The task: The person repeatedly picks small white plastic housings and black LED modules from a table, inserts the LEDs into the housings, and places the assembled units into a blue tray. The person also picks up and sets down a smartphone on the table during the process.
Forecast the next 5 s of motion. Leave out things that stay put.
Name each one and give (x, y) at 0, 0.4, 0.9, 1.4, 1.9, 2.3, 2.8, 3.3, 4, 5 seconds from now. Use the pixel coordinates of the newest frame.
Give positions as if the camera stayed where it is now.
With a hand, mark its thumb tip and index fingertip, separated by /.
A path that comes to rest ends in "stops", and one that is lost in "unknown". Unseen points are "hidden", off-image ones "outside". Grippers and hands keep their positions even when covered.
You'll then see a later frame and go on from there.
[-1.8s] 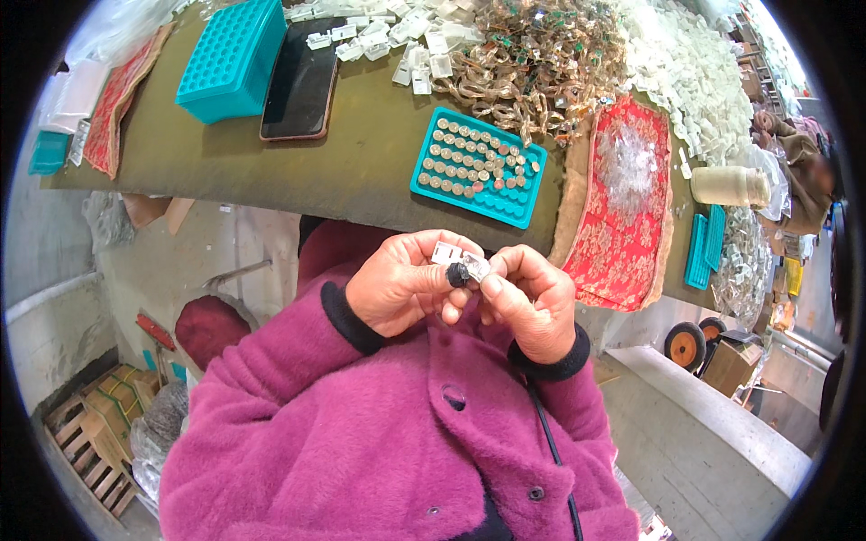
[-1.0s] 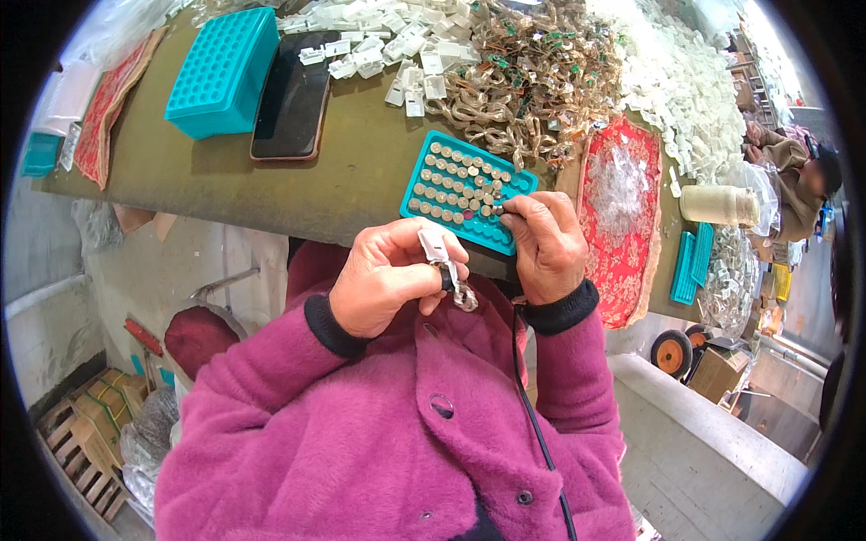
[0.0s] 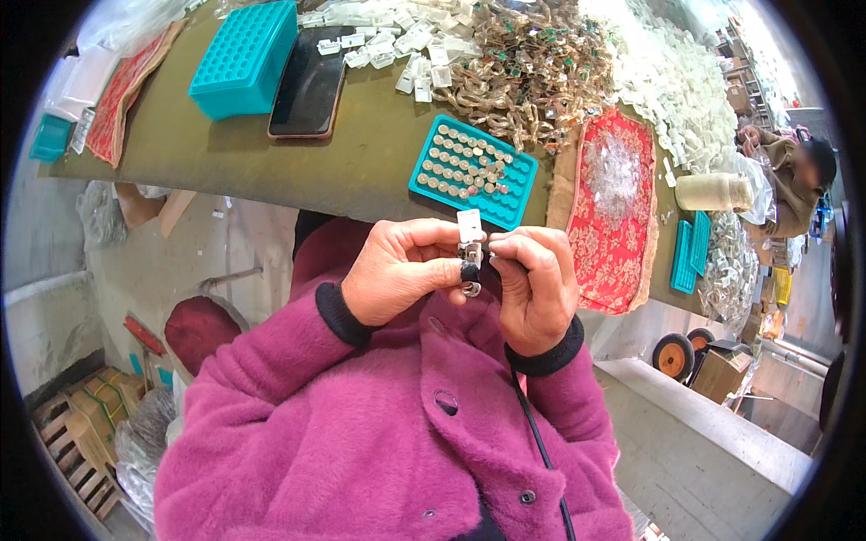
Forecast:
white plastic housing with LED wire: (471, 238) (453, 239) (452, 220) (466, 232) (461, 250) (466, 267) (466, 272) (473, 285) (469, 249) (468, 270)
left hand: (467, 268)/(483, 240) (447, 256)/(465, 244) (444, 236)/(462, 222) (453, 254)/(467, 224) (449, 279)/(468, 257) (463, 289)/(477, 260) (458, 287)/(471, 257) (458, 289)/(478, 270) (451, 259)/(461, 237) (451, 265)/(471, 247)
right hand: (489, 259)/(498, 240) (500, 232)/(504, 215) (511, 209)/(517, 200) (479, 246)/(474, 254) (484, 262)/(482, 267) (480, 280)/(466, 275) (482, 286)/(478, 292) (478, 288)/(478, 299) (585, 240)/(595, 235) (481, 269)/(490, 266)

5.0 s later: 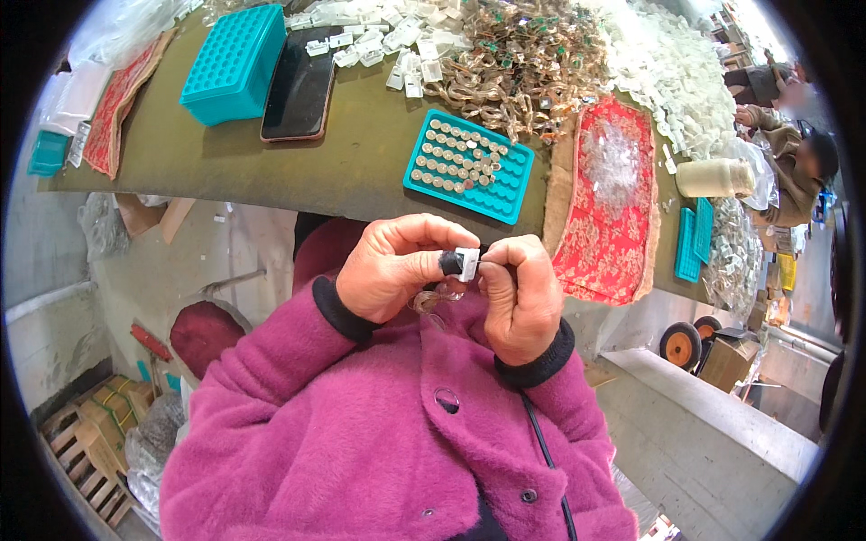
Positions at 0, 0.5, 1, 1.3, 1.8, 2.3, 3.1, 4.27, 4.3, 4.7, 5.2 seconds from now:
white plastic housing with LED wire: (465, 265) (462, 280) (460, 71) outside hidden hidden hidden hidden hidden hidden hidden
coiled LED wire with circuit board: hidden hidden hidden (551, 140) (581, 157) (564, 178) (519, 271) (521, 267) (521, 266) (510, 247) (517, 229)
left hand: (448, 261)/(468, 242) (450, 274)/(464, 261) (438, 62)/(459, 37) outside (523, 172)/(539, 140) (531, 210)/(553, 196) (488, 255)/(509, 244) (463, 261)/(473, 244) (463, 261)/(474, 244) (471, 251)/(486, 240) (406, 84)/(410, 54)
right hand: (480, 264)/(488, 261) (470, 285)/(482, 273) (549, 156)/(561, 139) (556, 159)/(563, 148) (580, 187)/(584, 179) (545, 232)/(564, 184) (509, 259)/(510, 251) (514, 266)/(520, 259) (509, 265)/(515, 253) (490, 257)/(499, 231) (516, 238)/(524, 223)

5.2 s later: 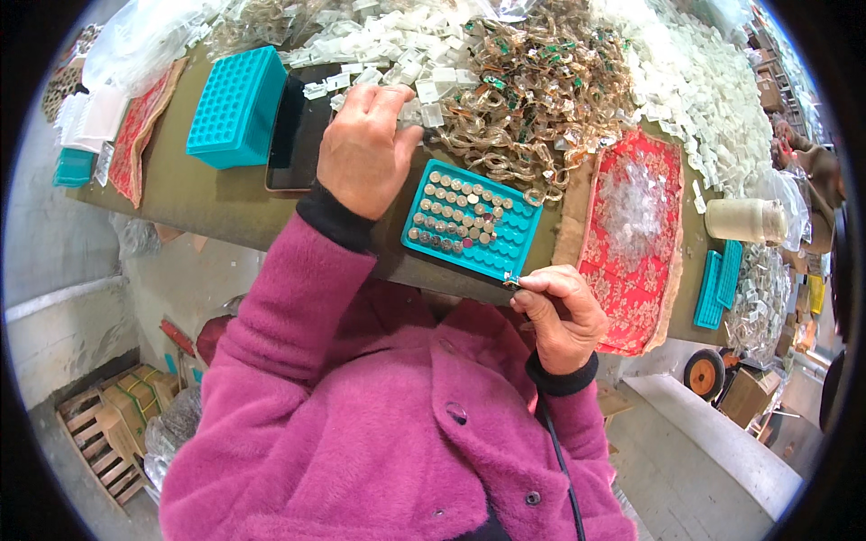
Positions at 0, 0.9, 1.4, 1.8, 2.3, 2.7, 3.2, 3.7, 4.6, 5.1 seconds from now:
white hinged plastic housing: hidden (376, 196) (432, 307) (431, 315) (426, 307) (443, 313) (447, 313) (443, 316) (441, 299) (435, 303)
coiled LED wire with circuit board: (518, 287) (506, 289) (466, 322) (466, 332) (473, 335) (483, 341) (494, 339) (482, 352) (470, 348) (469, 354)
left hand: (408, 128)/(410, 95) (376, 195)/(387, 176) (433, 318)/(445, 290) (432, 328)/(444, 303) (430, 327)/(444, 294) (435, 324)/(450, 305) (429, 319)/(456, 305) (438, 330)/(460, 309) (442, 318)/(459, 288) (436, 321)/(455, 291)
right hand: (517, 294)/(525, 282) (506, 298)/(514, 289) (461, 324)/(469, 312) (456, 327)/(457, 316) (462, 329)/(468, 321) (464, 323)/(472, 322) (464, 317)/(476, 314) (466, 329)/(469, 325) (472, 323)/(464, 313) (467, 326)/(479, 314)

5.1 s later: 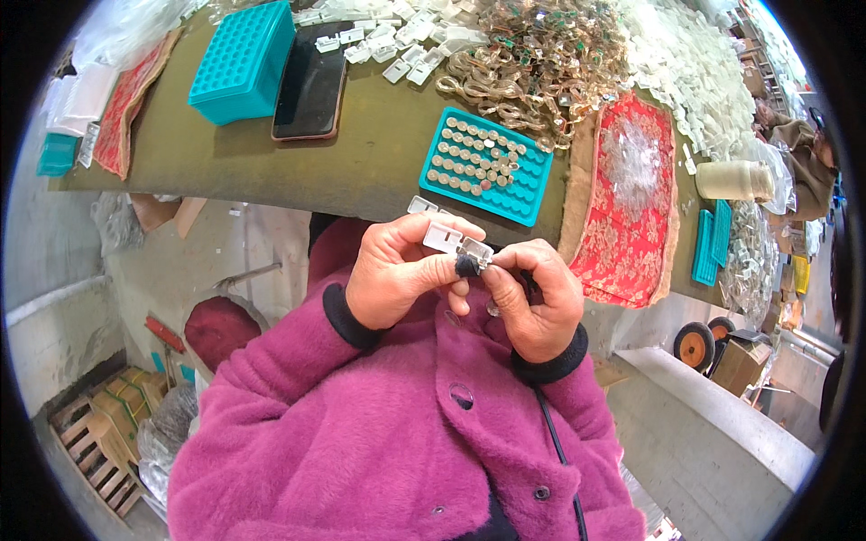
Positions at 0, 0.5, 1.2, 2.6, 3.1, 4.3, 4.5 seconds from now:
white hinged plastic housing: (457, 245) (458, 240) (448, 224) (480, 239) (467, 240) (467, 218) (476, 223)
coiled LED wire with circuit board: (494, 298) (497, 308) (467, 256) (483, 278) (465, 277) (470, 262) (476, 257)
silver button cell: hidden hidden (501, 175) (498, 257) (484, 257) hidden hidden
left hand: (461, 262)/(475, 233) (452, 246)/(477, 230) (449, 240)/(468, 219) (478, 269)/(493, 235) (466, 260)/(481, 238) (452, 237)/(475, 218) (461, 248)/(481, 228)
right hand: (488, 270)/(501, 255) (489, 268)/(485, 263) (505, 187)/(515, 161) (502, 263)/(513, 246) (489, 265)/(502, 251) (498, 218)/(505, 205) (491, 255)/(493, 240)

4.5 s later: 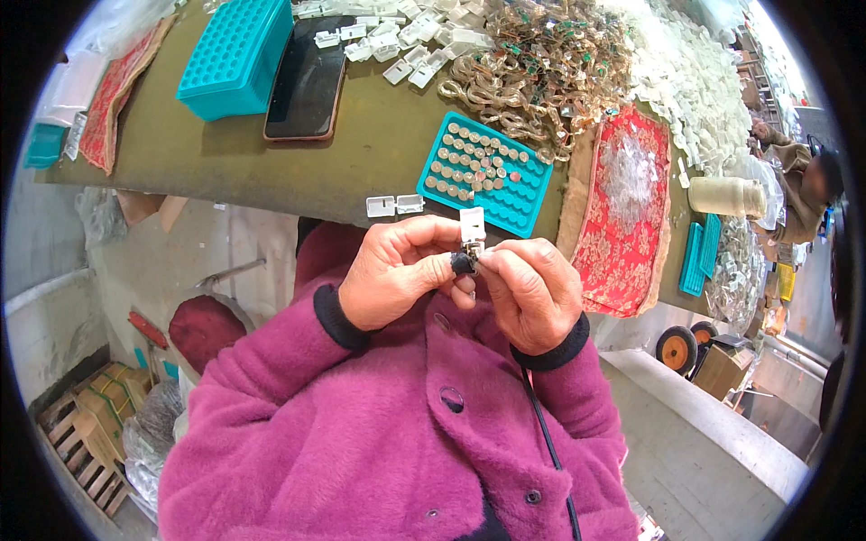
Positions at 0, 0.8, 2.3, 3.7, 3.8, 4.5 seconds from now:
white hinged plastic housing: (474, 234) (477, 265) (483, 262) (471, 254) (478, 253) (494, 288)
coiled LED wire with circuit board: (472, 269) (482, 305) (471, 312) (469, 305) (478, 308) (476, 317)
left hand: (458, 260)/(478, 239) (472, 290)/(477, 266) (470, 279)/(479, 268) (467, 278)/(480, 257) (469, 280)/(484, 259) (471, 304)/(490, 283)
right hand: (487, 267)/(492, 254) (494, 281)/(488, 261) (493, 290)/(497, 276) (489, 288)/(501, 277) (490, 287)/(501, 275) (486, 307)/(503, 280)

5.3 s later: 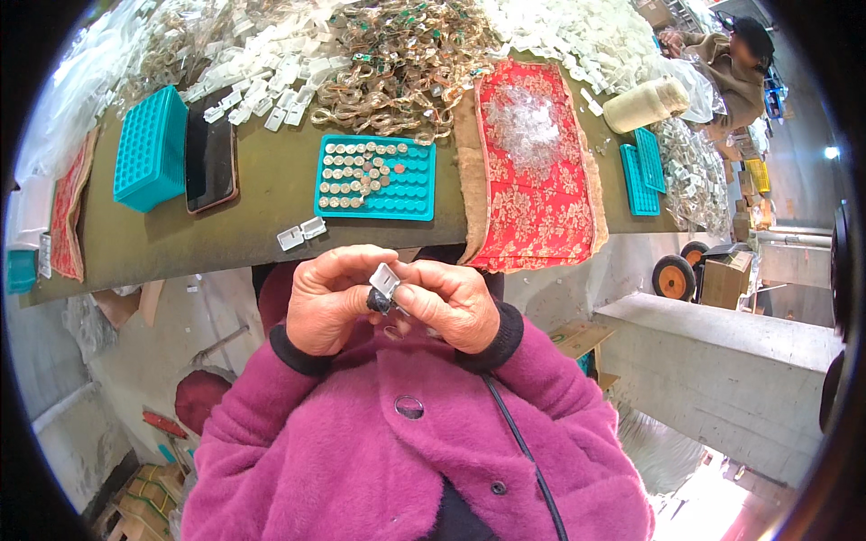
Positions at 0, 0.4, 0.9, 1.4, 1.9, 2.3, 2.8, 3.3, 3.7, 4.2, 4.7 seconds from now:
white hinged plastic housing: (386, 283) (405, 278) (411, 272) (420, 283) (412, 287) (400, 271) (396, 273) (387, 281) (385, 283) (358, 242) outside
coiled LED wire with circuit board: (398, 322) (448, 311) (449, 300) (454, 312) (443, 312) (424, 292) (389, 313) (368, 322) (365, 328) (351, 296) hidden
left hand: (382, 299)/(385, 260) (382, 285)/(396, 262) (396, 285)/(405, 259) (409, 289)/(418, 270) (405, 298)/(418, 273) (392, 282)/(395, 258) (383, 280)/(385, 251) (383, 282)/(387, 266) (379, 280)/(387, 265) (352, 248)/(371, 218) outside
right hand: (398, 290)/(391, 300) (418, 270)/(411, 287) (425, 274)/(425, 282) (426, 282)/(427, 289) (448, 287)/(444, 269) (528, 208)/(532, 199) (427, 270)/(428, 259) (407, 274)/(404, 266) (408, 275)/(404, 267) (450, 148)/(465, 123) (438, 133)/(443, 122)

